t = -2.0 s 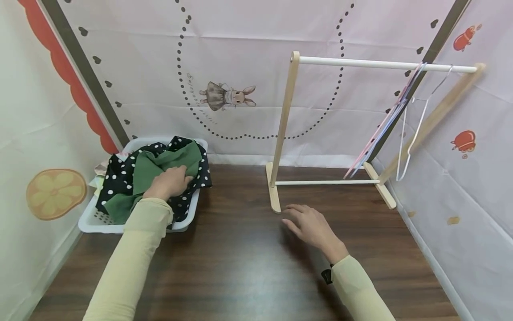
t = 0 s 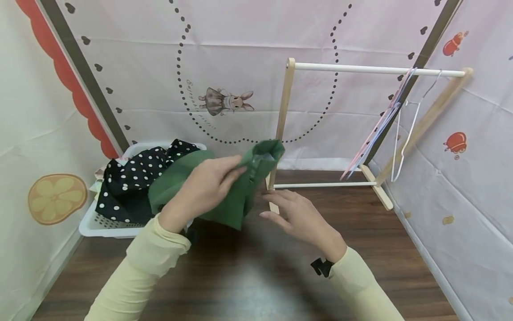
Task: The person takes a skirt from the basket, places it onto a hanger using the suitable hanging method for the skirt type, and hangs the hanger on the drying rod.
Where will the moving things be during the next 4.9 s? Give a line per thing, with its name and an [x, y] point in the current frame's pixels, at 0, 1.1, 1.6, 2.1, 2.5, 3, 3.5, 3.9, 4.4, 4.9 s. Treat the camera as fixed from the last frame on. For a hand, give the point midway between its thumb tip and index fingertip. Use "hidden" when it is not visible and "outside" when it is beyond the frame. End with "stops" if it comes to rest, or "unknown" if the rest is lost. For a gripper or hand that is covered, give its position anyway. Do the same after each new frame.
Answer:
green skirt: [224, 198] [246, 225] [278, 218] [273, 214] [273, 212] [271, 203] [264, 199] [255, 196] [249, 210] [251, 240]
left hand: [235, 172] [275, 185] [269, 210] [251, 218] [225, 198] [199, 181] [182, 162] [170, 139] [150, 128] [224, 155]
right hand: [251, 205] [278, 210] [293, 194] [292, 186] [303, 182] [314, 176] [322, 173] [334, 184] [362, 220] [324, 222]

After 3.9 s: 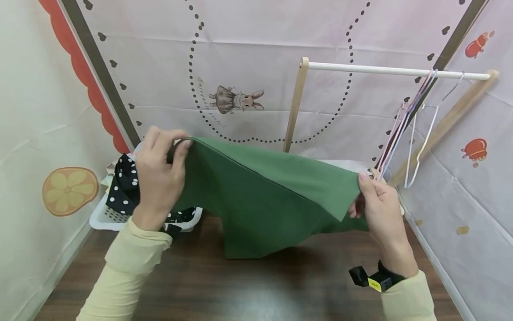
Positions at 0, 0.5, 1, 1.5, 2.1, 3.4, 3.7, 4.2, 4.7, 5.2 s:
green skirt: [265, 198] [259, 213] [258, 241] [268, 248] [267, 246] [270, 242] stops
left hand: [181, 137] [163, 126] [234, 154] [241, 164] [241, 182] [232, 235] [240, 237] [239, 232] unknown
right hand: [345, 188] [375, 227] [333, 227] [316, 216] [318, 209] [294, 223] [291, 236] [287, 229] [290, 247] unknown

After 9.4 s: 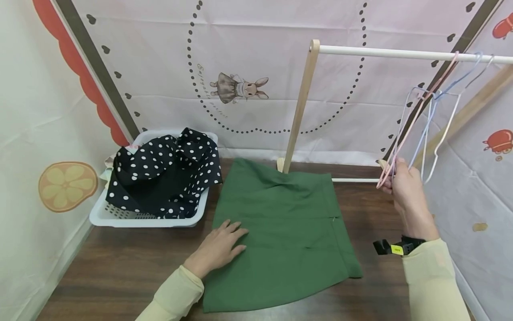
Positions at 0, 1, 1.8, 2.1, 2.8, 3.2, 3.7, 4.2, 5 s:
blue wire hanger: [421, 123] [430, 118] [438, 133] [437, 143] [435, 148] [422, 140] [414, 135] [420, 134] [434, 133]
pink wire hanger: [415, 120] [423, 122] [428, 124] [424, 128] [424, 128] [421, 127] [418, 124] [414, 118] [414, 118]
right hand: [380, 162] [388, 166] [401, 184] [401, 193] [398, 195] [388, 184] [384, 173] [393, 175] [403, 175]

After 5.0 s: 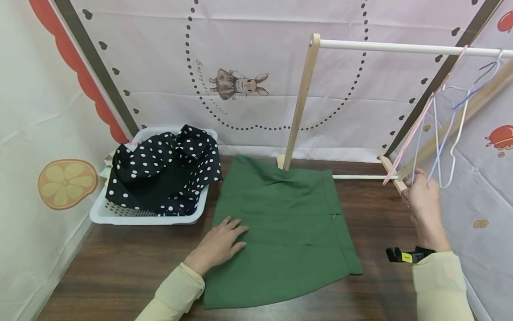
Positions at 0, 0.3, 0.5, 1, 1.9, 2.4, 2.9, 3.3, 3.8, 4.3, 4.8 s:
blue wire hanger: [437, 129] [435, 132] [433, 134] [435, 144] [417, 177] [385, 195] [369, 201] [358, 199] [356, 197] [352, 193] [348, 188]
right hand: [405, 172] [403, 175] [401, 177] [401, 190] [388, 226] [363, 235] [352, 236] [345, 232] [344, 232] [342, 234] [333, 227]

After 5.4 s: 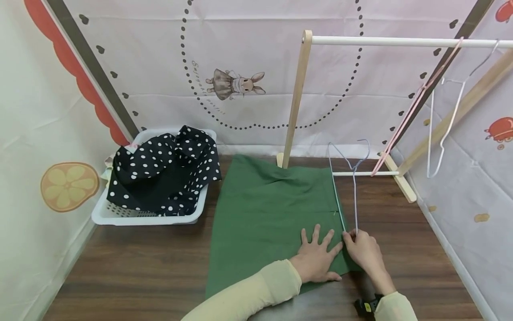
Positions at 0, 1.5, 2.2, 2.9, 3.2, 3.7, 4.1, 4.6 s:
blue wire hanger: [346, 185] [347, 201] [342, 194] [346, 200] [347, 205] [344, 199] stops
left hand: [332, 258] [328, 244] [328, 245] [295, 192] stops
right hand: [334, 235] [333, 266] [331, 257] [334, 265] stops

